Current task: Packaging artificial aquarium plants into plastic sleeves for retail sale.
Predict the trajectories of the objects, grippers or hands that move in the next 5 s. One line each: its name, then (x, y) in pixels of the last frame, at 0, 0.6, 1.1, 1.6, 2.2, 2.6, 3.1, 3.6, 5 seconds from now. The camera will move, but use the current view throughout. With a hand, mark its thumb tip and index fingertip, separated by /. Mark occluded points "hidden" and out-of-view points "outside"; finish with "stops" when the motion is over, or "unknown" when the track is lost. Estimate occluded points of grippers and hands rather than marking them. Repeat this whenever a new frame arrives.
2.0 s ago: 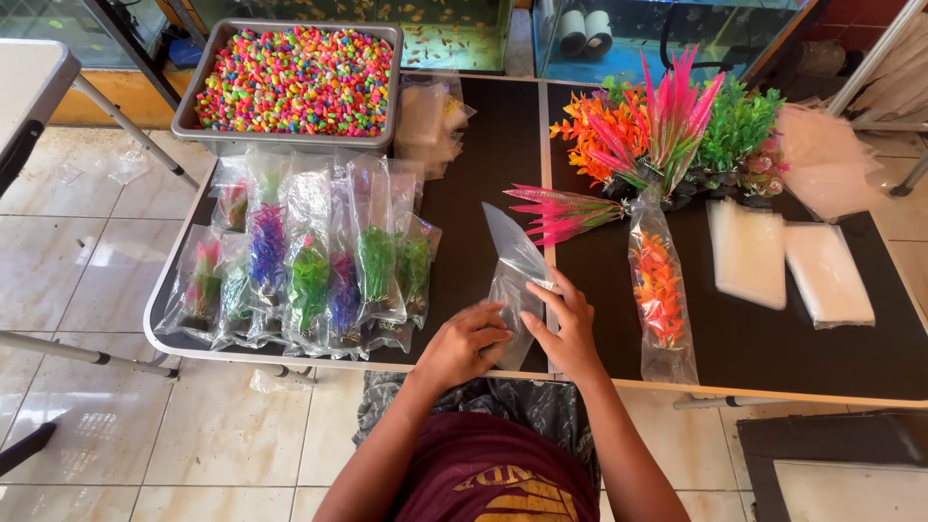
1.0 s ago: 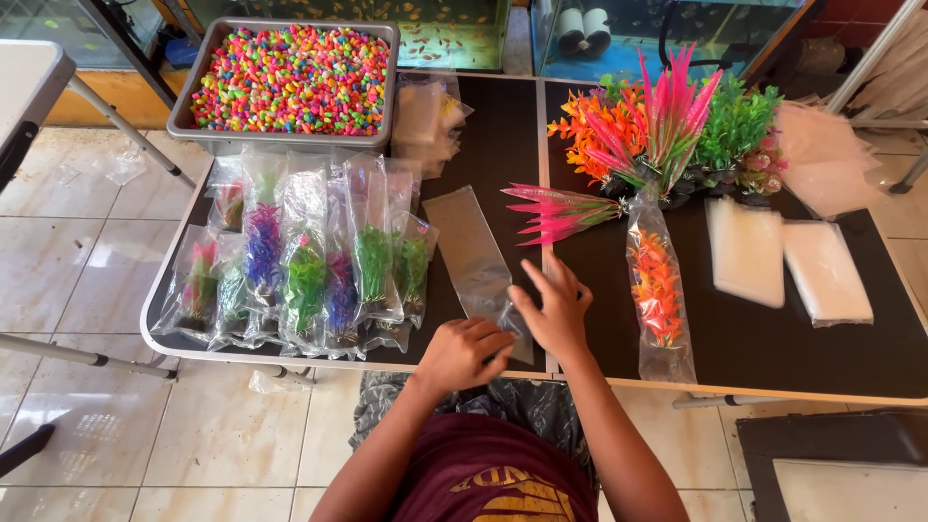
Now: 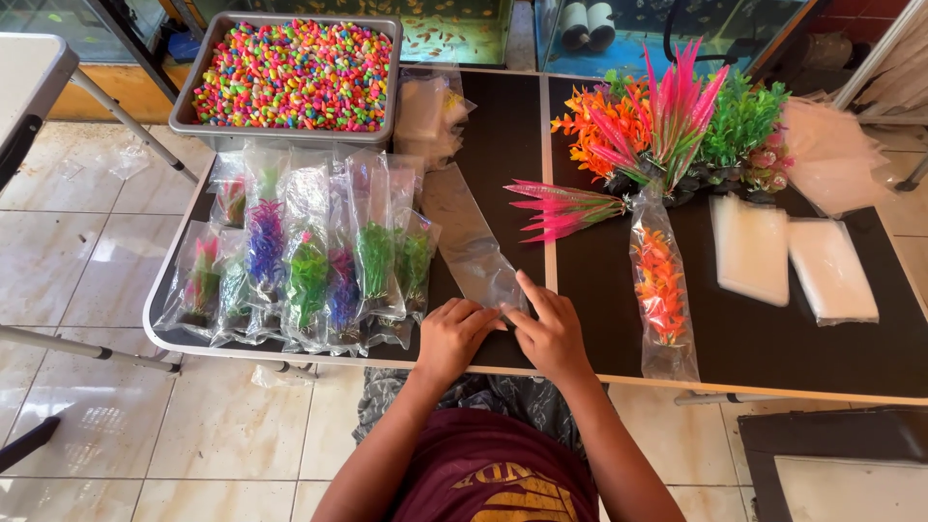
long clear plastic sleeve: (471, 244) (472, 249) (471, 254) (474, 255) (481, 251) (483, 257) (484, 258) (485, 244) (486, 249)
left hand: (502, 319)/(497, 313) (511, 331)/(505, 322) (498, 321)/(504, 286) (496, 315)/(491, 277) (487, 278)/(496, 269) (465, 244)/(473, 232) (465, 208)/(458, 204) (463, 196)/(445, 191) (525, 345)/(531, 287)
right hand: (521, 312)/(507, 312) (528, 308)/(508, 287) (525, 313)/(502, 298) (515, 311)/(500, 295) (524, 316)/(506, 307) (528, 315)/(501, 308) (528, 320)/(509, 315) (543, 321)/(524, 321) (533, 319)/(530, 293)

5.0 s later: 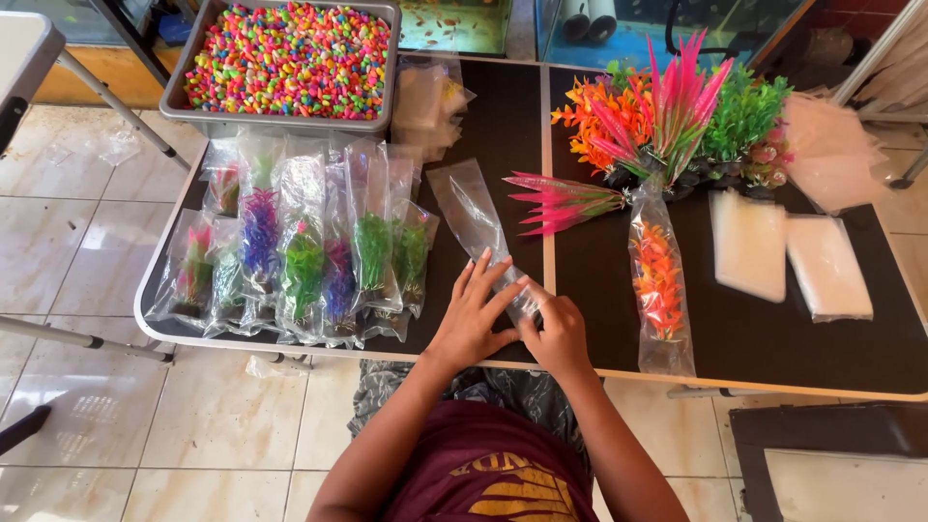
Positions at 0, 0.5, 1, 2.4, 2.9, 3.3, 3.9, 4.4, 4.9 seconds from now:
pink spiky artificial plant: hidden hidden (569, 203) (603, 367) (583, 359) (567, 362) (546, 366) (542, 363) (526, 353)
left hand: (521, 337)/(528, 279) (527, 343)/(528, 278) (519, 315)/(522, 279) (492, 308)/(516, 286) (512, 316)/(518, 289) (518, 319)/(521, 298) (507, 312)/(517, 308) (508, 313)/(516, 310) (516, 319)/(517, 313)
right hand: (530, 311)/(527, 285) (532, 307)/(510, 302) (583, 249)/(584, 192) (576, 353)/(585, 347) (554, 342)/(563, 340) (538, 341)/(550, 341) (508, 364)/(593, 343) (657, 392)/(588, 332) (520, 373)/(534, 366)

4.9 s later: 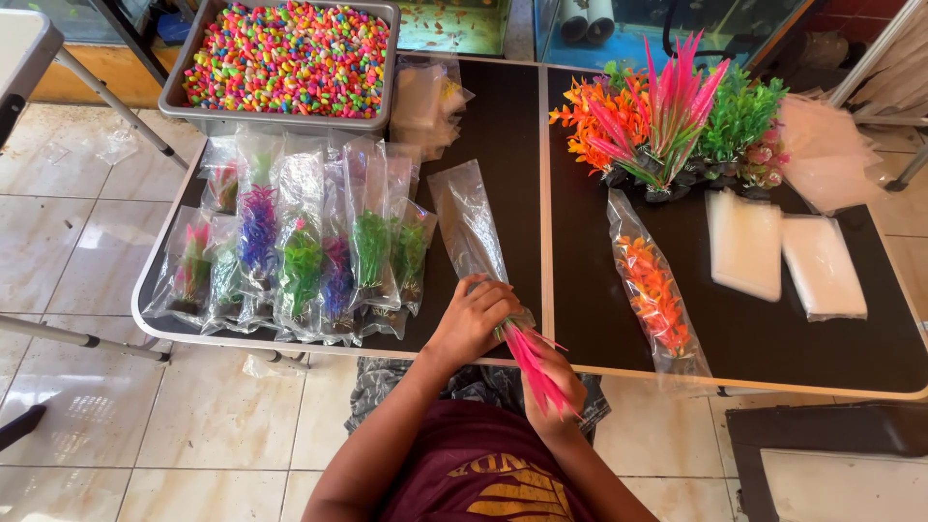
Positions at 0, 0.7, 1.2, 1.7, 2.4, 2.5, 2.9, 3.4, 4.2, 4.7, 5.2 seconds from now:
long clear plastic sleeve: (476, 245) (477, 249) (478, 250) (477, 250) (477, 252) (476, 252) (480, 249) (482, 252) (490, 258) (504, 277) (529, 273)
pink spiky artificial plant: (525, 348) (512, 331) (503, 318) (484, 277) (476, 259) (475, 257) (481, 251) (483, 252) (487, 254) (497, 268) (515, 267)
left hand: (514, 315)/(516, 309) (520, 313)/(520, 310) (526, 319)/(521, 310) (518, 317)/(520, 316) (525, 323)/(523, 322) (526, 328)/(526, 323) (491, 322)/(495, 257) (484, 259)/(456, 253) (492, 268)/(491, 267) (488, 255)/(480, 258) (490, 239)/(500, 232)
right hand: (519, 368)/(532, 361) (508, 370)/(560, 359) (520, 364)/(522, 358) (504, 335)/(499, 328) (468, 355)/(505, 354) (472, 353)/(504, 356) (484, 330)/(500, 291) (489, 335)/(502, 300) (497, 337)/(496, 340) (540, 362)/(532, 356) (590, 363)/(582, 350)

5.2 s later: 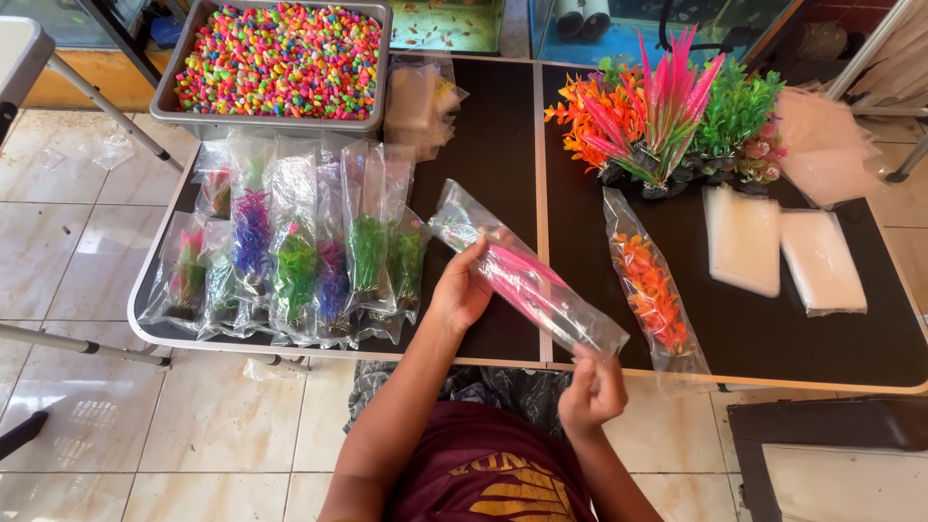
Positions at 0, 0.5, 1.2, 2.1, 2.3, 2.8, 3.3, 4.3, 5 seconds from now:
long clear plastic sleeve: (526, 273) (523, 270) (500, 290) (476, 313) (496, 332) (488, 349) (504, 345) (554, 307) (605, 277)
pink spiky artificial plant: (512, 267) (505, 269) (489, 290) (469, 310) (485, 328) (475, 342) (497, 335) (550, 298) (605, 269)
left hand: (486, 240)/(497, 232) (464, 246)/(460, 240) (448, 285)/(433, 272) (432, 277)/(424, 263) (467, 285)/(458, 268) (423, 265)/(426, 254) (462, 250)/(466, 243) (493, 254)/(453, 237) (489, 276)/(473, 245)
right hand: (588, 362)/(580, 350) (607, 332)/(655, 317) (575, 289)/(565, 279) (587, 285)/(572, 258) (523, 323)/(510, 291) (516, 372)/(509, 359) (500, 373)/(500, 361) (574, 337)/(571, 317) (616, 310)/(624, 292)

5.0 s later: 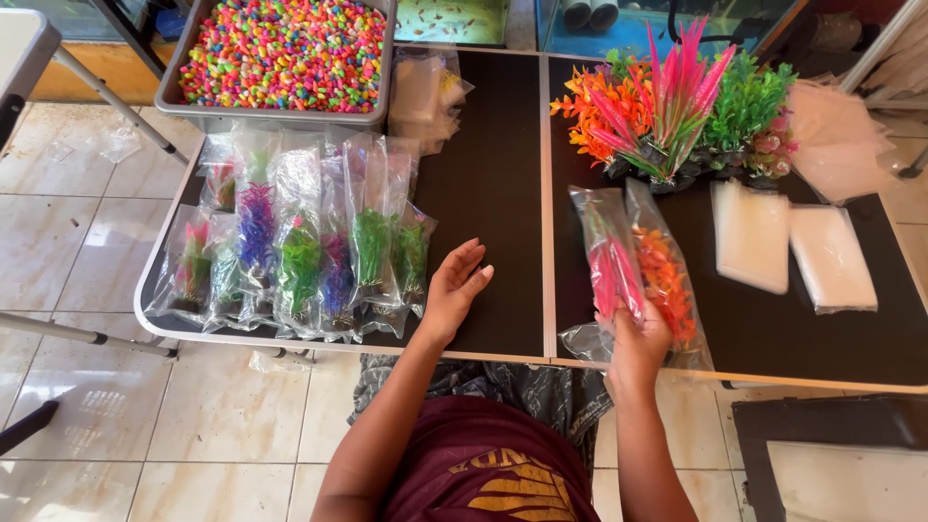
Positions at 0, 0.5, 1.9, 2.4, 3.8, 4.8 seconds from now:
orange plant in clear sleeve: (664, 278) (667, 273) (683, 273) stops
left hand: (491, 271)/(476, 240) (493, 274)/(479, 241) (496, 273)/(482, 248) (499, 292)/(482, 262) stops
right hand: (619, 306)/(627, 288) (619, 296)/(655, 277) (522, 293)/(548, 261) (523, 293)/(546, 262) (738, 279)/(739, 257) (773, 270)/(771, 259)

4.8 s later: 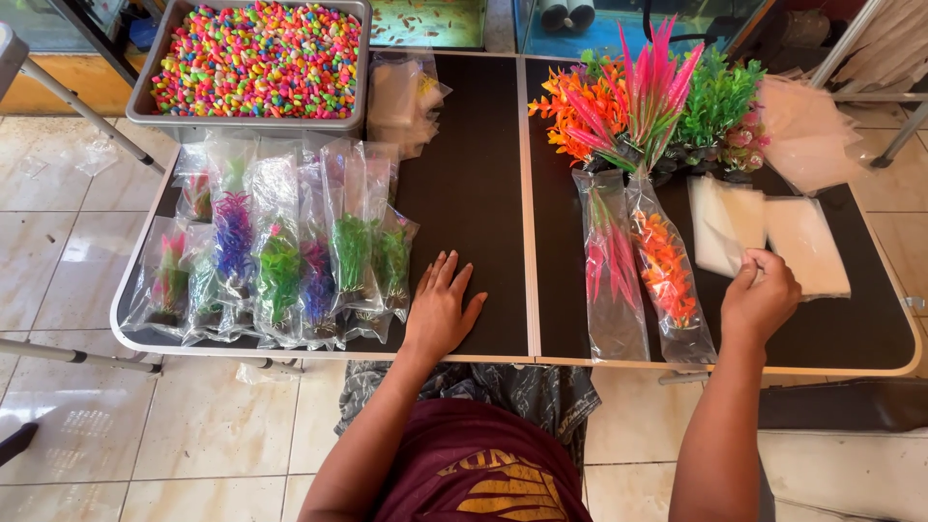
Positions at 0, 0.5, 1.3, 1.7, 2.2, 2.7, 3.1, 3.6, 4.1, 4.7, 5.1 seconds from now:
short clear plastic sleeve: (725, 232) (709, 244) (675, 233) (544, 257) (488, 293) (495, 295) stops
left hand: (482, 294)/(469, 265) (482, 294)/(469, 265) (485, 295)/(470, 267) (488, 295)/(472, 262) (467, 284)/(436, 238) (461, 279)/(460, 274) (456, 275)/(454, 270) stops
right hand: (754, 262)/(751, 252) (741, 256)/(737, 248) (705, 252)/(707, 247) (581, 281)/(578, 280) (524, 305)/(517, 303) (541, 284)/(534, 281) (540, 282)/(538, 272) (529, 292)/(556, 256) (514, 309)/(551, 257) (513, 307)/(541, 266) (516, 302)/(538, 267)

